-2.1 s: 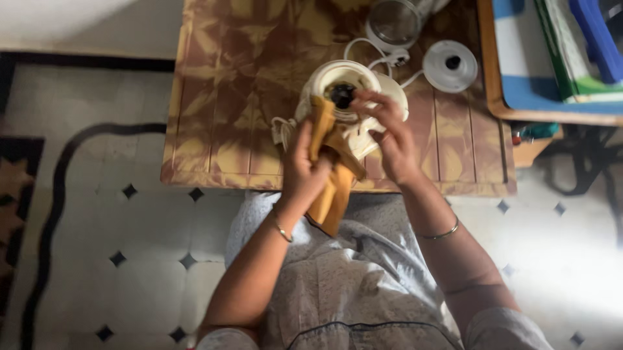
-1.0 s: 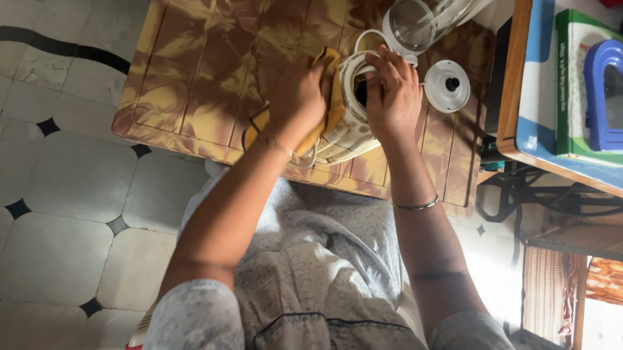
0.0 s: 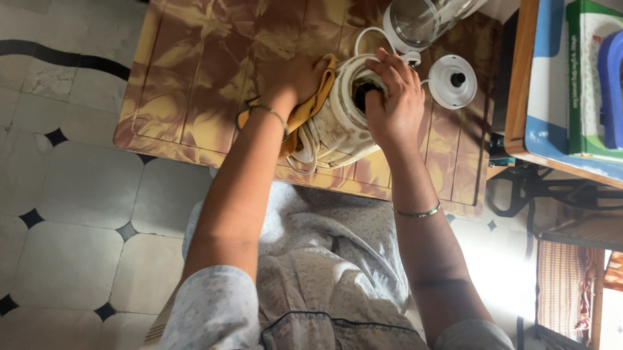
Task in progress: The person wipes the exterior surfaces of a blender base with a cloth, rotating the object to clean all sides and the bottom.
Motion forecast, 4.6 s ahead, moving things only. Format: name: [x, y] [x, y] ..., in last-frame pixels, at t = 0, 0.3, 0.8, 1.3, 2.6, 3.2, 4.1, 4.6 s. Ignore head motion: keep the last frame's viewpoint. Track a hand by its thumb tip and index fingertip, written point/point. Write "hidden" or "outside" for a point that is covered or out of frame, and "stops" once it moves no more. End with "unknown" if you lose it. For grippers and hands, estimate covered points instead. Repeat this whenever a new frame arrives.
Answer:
orange-yellow cloth: [307, 107] [316, 129] [325, 136] [323, 121] [323, 145] [320, 137] [310, 137] [327, 158]
left hand: [325, 59]/[324, 65] [327, 82]/[321, 73] [333, 141]/[329, 104] [323, 99]/[318, 68] [329, 157]/[330, 120] [321, 132]/[322, 101] [309, 91]/[307, 84] [327, 158]/[327, 124]

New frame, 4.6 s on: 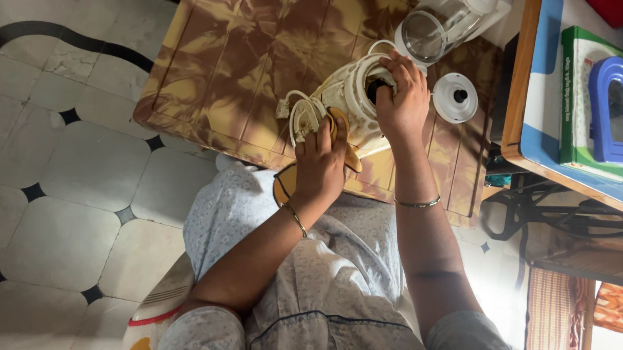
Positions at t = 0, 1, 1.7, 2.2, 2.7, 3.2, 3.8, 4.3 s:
orange-yellow cloth: [336, 151] [334, 143] [351, 172] [409, 150] [387, 166] [376, 162] [369, 166] [387, 163]
cream blender base: [356, 107] [354, 109] [353, 110] [360, 119] [364, 111] [365, 106] [371, 107] [375, 106]
left hand: [336, 151]/[339, 118] [337, 141]/[340, 106] [346, 160]/[356, 126] [362, 92]/[373, 79] [371, 102]/[364, 91] [366, 129]/[364, 85] [371, 126]/[368, 75] [373, 127]/[371, 76]
right hand: [389, 89]/[384, 62] [387, 90]/[381, 63] [392, 88]/[386, 70] [405, 154]/[426, 120] [340, 155]/[329, 142] [332, 157]/[327, 149] [317, 171]/[314, 158] [340, 176]/[334, 161]

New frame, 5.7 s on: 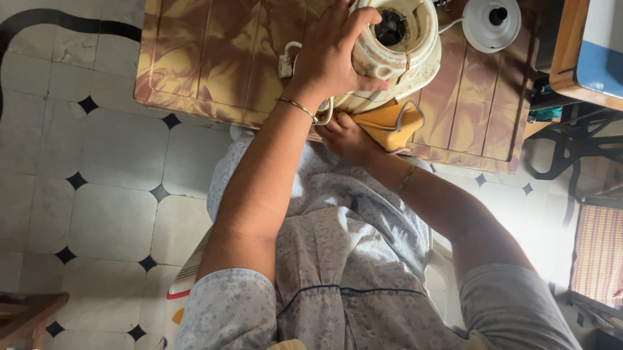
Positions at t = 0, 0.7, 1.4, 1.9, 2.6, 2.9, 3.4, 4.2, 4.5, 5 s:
orange-yellow cloth: [387, 122] [392, 122] [401, 130] [399, 131] [409, 125] [418, 121] [402, 121] [359, 132] [368, 107] [355, 118]
cream blender base: [385, 58] [389, 62] [391, 61] [394, 62] [400, 59] [397, 57] [404, 52] [417, 47] [427, 48] [431, 50]
left hand: [387, 86]/[374, 19] [387, 90]/[375, 22] [394, 80]/[375, 21] [395, 80]/[378, 23] [395, 79]/[376, 26] [396, 79]/[377, 25] [398, 85]/[382, 21] [417, 68]/[409, 44] [424, 69]/[414, 43] [424, 72]/[415, 44]
right hand: [332, 143]/[324, 128] [342, 144]/[335, 131] [354, 132]/[348, 120] [354, 133]/[347, 122] [349, 129]/[349, 120] [360, 110]/[363, 106] [357, 124]/[354, 114] [333, 125]/[367, 106] [399, 85]/[415, 82] [372, 101]/[393, 96]

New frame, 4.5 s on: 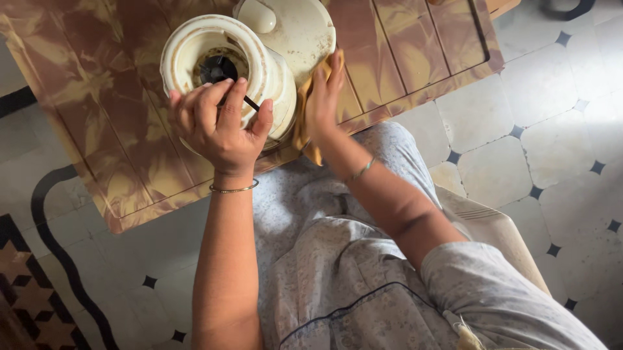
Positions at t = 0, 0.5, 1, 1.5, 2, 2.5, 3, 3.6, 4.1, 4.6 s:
orange-yellow cloth: [307, 112] [296, 135] [319, 96] [312, 116] [337, 88] [348, 105] [361, 27] [364, 67] [355, 14] [352, 117]
cream blender base: [258, 78] [266, 78] [268, 67] [263, 76] [267, 71] [265, 81] [267, 78] [255, 70] [256, 76] [253, 82]
left hand: [270, 98]/[245, 82] [272, 102]/[245, 84] [273, 101]/[249, 82] [272, 105]/[251, 87] [278, 103]/[257, 86] [274, 106]/[252, 88] [278, 105]/[256, 89] [274, 105]/[253, 87] stops
right hand: [319, 74]/[336, 55] [300, 111]/[319, 89] [329, 39]/[339, 18] [310, 95]/[330, 69] [346, 10]/outside [315, 114]/[306, 87] [299, 15]/outside [320, 75]/[301, 57] [288, 10]/outside [317, 109]/[306, 85]

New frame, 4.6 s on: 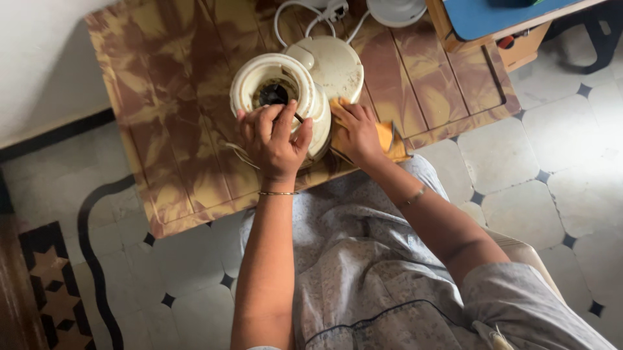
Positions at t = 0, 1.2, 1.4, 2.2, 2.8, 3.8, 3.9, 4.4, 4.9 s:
orange-yellow cloth: [375, 136] [335, 98] [329, 114] [340, 108] [314, 140] [342, 91] [318, 108] [212, 121] [270, 137]
cream blender base: [300, 97] [294, 97] [287, 95] [291, 97] [290, 98] [249, 141] [249, 141] [276, 132] [322, 121]
left hand: [309, 117]/[294, 103] [294, 115]/[293, 107] [289, 115]/[288, 107] [295, 115]/[293, 108] [289, 115]/[286, 104] [306, 143]/[273, 97] [317, 155]/[270, 101] [187, 124]/[175, 112] [275, 130]/[263, 116]
right hand: [343, 128]/[334, 108] [301, 63]/[290, 59] [318, 85]/[307, 74] [323, 46]/[304, 47] [316, 133]/[330, 103] [365, 50]/[352, 39] [309, 31]/[300, 48] [283, 117]/[303, 121] [376, 155]/[409, 90]

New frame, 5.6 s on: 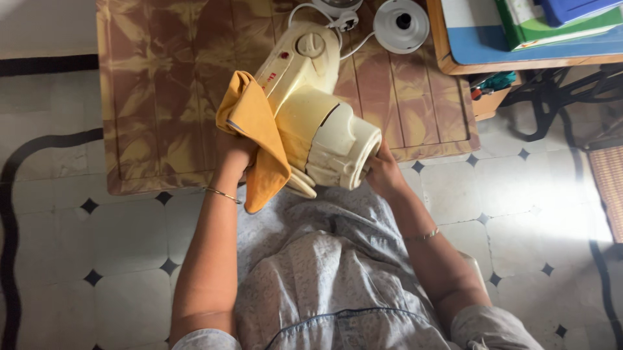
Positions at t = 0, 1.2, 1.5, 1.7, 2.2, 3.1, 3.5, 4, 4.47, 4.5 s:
orange-yellow cloth: [258, 131] [337, 99] [362, 107] [335, 130] [338, 90] [340, 115] [353, 145] [324, 121] [331, 118] [330, 113]
cream blender base: [307, 112] [289, 100] [294, 99] [280, 92] [285, 90] [281, 102] [279, 105] [282, 101] stops
left hand: [267, 128]/[254, 113] [355, 121]/[333, 88] [287, 89]/[280, 66] [270, 74]/[258, 52] [289, 86]/[272, 57] [278, 83]/[279, 62] [282, 84]/[283, 66] [278, 80]/[283, 67] stops
right hand: [362, 154]/[363, 130] [329, 122]/[354, 75] [364, 95]/[352, 72] [291, 143]/[289, 112] [322, 70]/[320, 73] [305, 110]/[302, 92] [318, 179]/[302, 170] [283, 155]/[270, 142] [289, 152]/[274, 139] [283, 146]/[270, 133]

